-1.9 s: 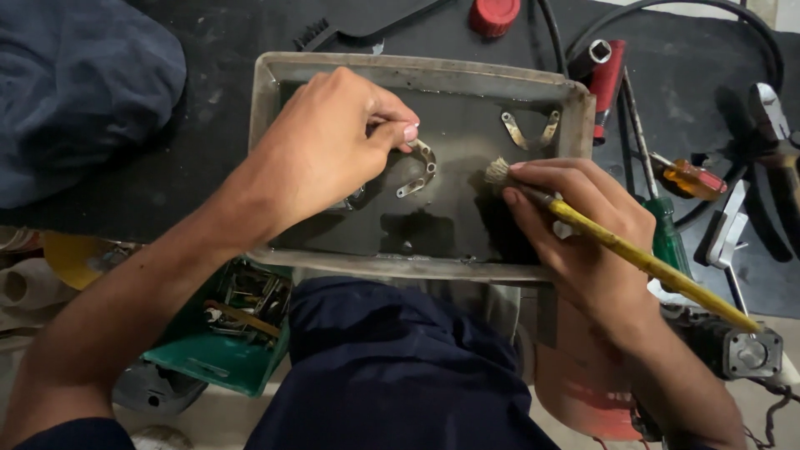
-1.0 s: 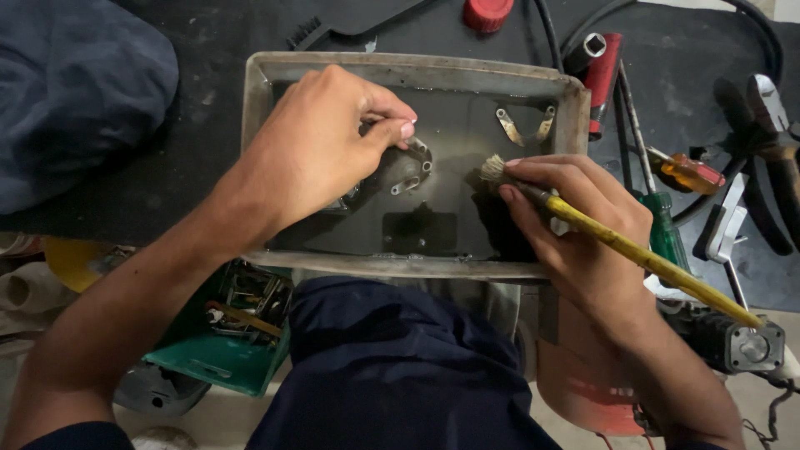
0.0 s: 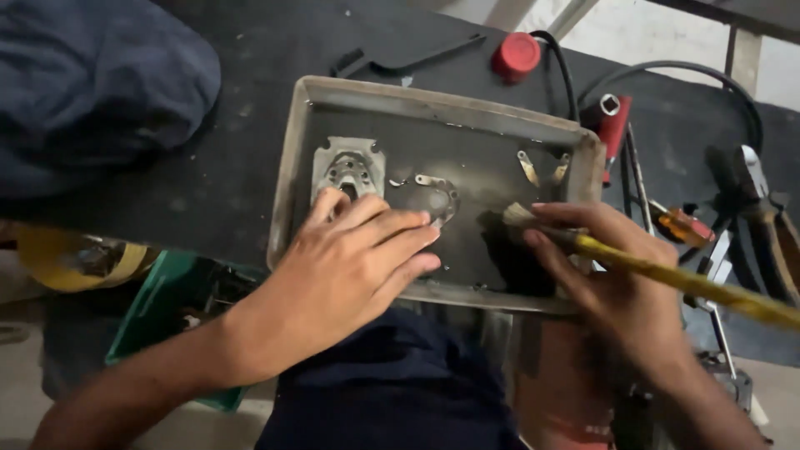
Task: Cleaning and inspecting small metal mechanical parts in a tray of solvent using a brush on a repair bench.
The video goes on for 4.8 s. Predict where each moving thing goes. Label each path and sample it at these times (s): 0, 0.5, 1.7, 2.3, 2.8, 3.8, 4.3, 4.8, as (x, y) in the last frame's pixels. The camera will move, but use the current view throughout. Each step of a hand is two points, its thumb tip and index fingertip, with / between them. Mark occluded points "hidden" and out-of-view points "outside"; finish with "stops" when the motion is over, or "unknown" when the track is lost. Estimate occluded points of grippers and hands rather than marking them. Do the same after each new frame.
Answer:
yellow-handled paintbrush: (644, 266) (635, 200) (534, 206) (526, 195) (516, 193) (507, 180) (509, 195) (500, 197)
left hand: (432, 263)/(436, 231) (444, 294)/(432, 220) (457, 353)/(454, 222) (457, 352)/(452, 223) (455, 351)/(454, 225) (456, 350)/(452, 223) (454, 348)/(462, 219) (455, 346)/(449, 233)
right hand: (532, 243)/(534, 220) (534, 200)/(529, 180) (459, 204)/(461, 181) (459, 210)/(463, 191) (448, 217)/(455, 193) (451, 206)/(450, 176) (448, 233)/(445, 205) (438, 238)/(447, 209)

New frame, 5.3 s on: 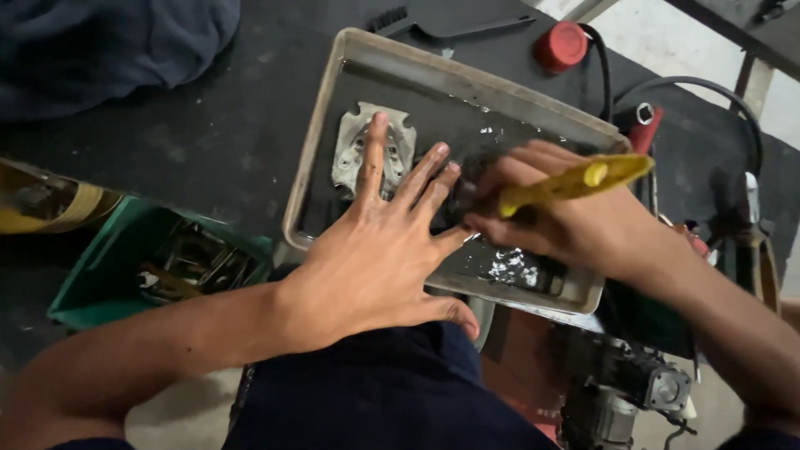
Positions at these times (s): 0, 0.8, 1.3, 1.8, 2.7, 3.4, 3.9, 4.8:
yellow-handled paintbrush: (548, 190) (535, 179) (531, 178) (524, 177) (530, 185) (519, 190) (515, 191) (520, 211)
left hand: (481, 336)/(481, 215) (480, 337)/(486, 210) (482, 337)/(487, 215) (481, 338)/(490, 212) (485, 333)/(479, 216) (485, 327)/(497, 222) (487, 328)/(502, 216) (487, 326)/(495, 216)
right hand: (474, 223)/(485, 198) (473, 206)/(488, 185) (484, 201)/(502, 185) (481, 200)/(501, 179) (472, 212)/(498, 194) (478, 207)/(501, 185) (473, 215)/(499, 194) (473, 213)/(486, 187)

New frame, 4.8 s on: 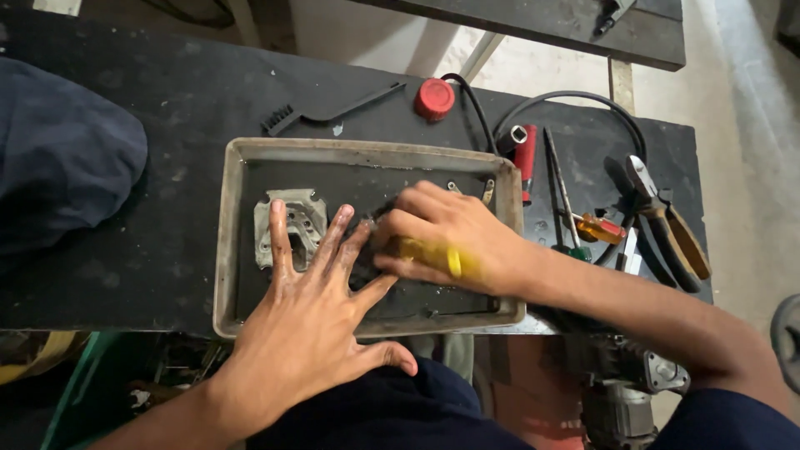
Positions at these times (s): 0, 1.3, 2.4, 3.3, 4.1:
yellow-handled paintbrush: (419, 252) (410, 244) (529, 197) (560, 279) (553, 275)
left hand: (421, 364)/(406, 260) (420, 367)/(408, 254) (413, 373)/(405, 260) (400, 269)/(389, 234) (394, 233)/(387, 222)
right hand: (378, 265)/(384, 239) (383, 256)/(403, 235) (442, 229)/(457, 212) (466, 273)/(479, 261) (466, 264)/(481, 253)

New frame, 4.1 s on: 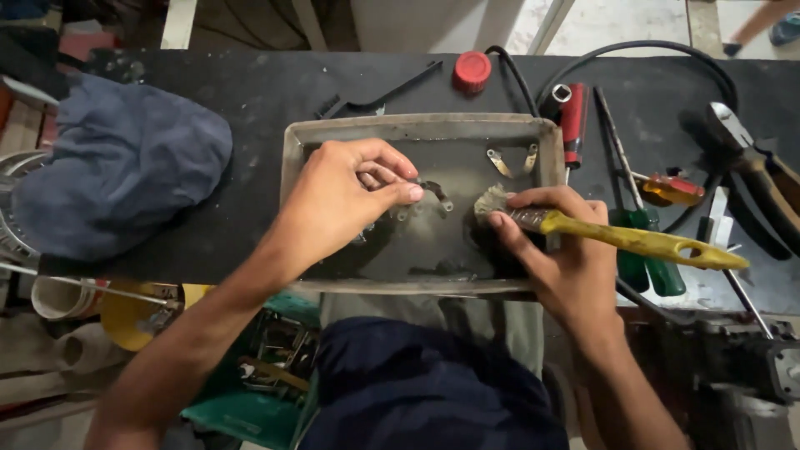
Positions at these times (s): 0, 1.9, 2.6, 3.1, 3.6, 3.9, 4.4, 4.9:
yellow-handled paintbrush: (594, 233) (601, 232) (602, 183) (583, 178) (576, 181) stops
thin U-shaped metal reed: (425, 186) hidden (442, 96) stops
right hand: (495, 223)/(513, 213) (515, 218)/(529, 197) (620, 170)/(637, 150) (627, 155)/(635, 138) outside/(799, 22) outside outside outside

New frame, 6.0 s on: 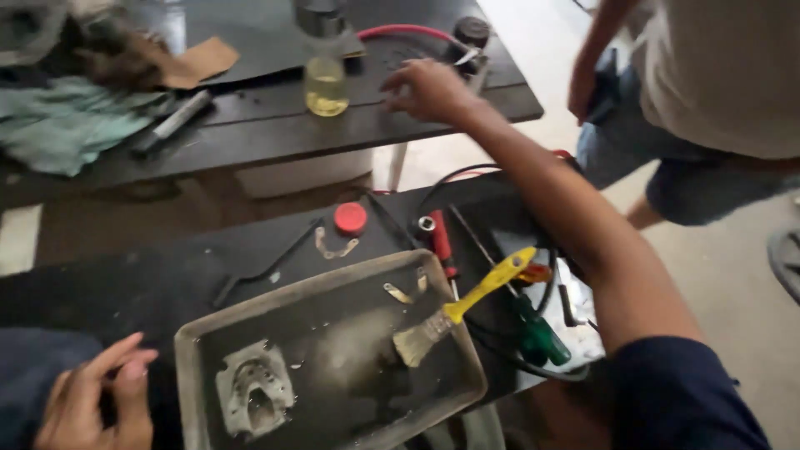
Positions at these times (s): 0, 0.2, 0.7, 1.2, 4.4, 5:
left hand: (136, 349)/(141, 332) (135, 350)/(141, 333) (142, 358)/(147, 335) (139, 357)/(144, 334) (39, 438)/outside outside
right hand: (389, 107)/(389, 90) (392, 92)/(388, 89) (433, 92)/(425, 97) (432, 92)/(423, 92) outside outside

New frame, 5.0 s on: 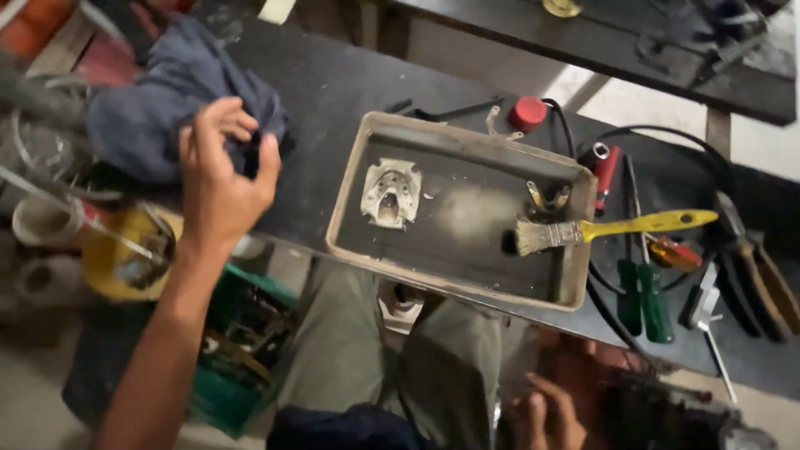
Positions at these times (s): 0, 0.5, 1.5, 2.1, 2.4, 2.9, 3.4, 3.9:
square metal valve plate: (391, 194) (402, 202) (409, 148) (404, 157) (412, 167) (413, 167) (420, 160) (430, 164)
left hand: (271, 144)/(249, 115) (388, 237)/(438, 161) (397, 199)/(411, 114) (388, 220)/(395, 132) (401, 234)/(407, 153) (409, 232)/(414, 152) (411, 223)/(411, 141) (415, 222)/(426, 147)
right hand: (536, 393)/(529, 380) (547, 419)/(545, 402) (521, 367)/(510, 353) (500, 319)/(517, 274) (409, 234)/(441, 167) (411, 223)/(443, 154) (397, 244)/(425, 173) (384, 256)/(411, 176)

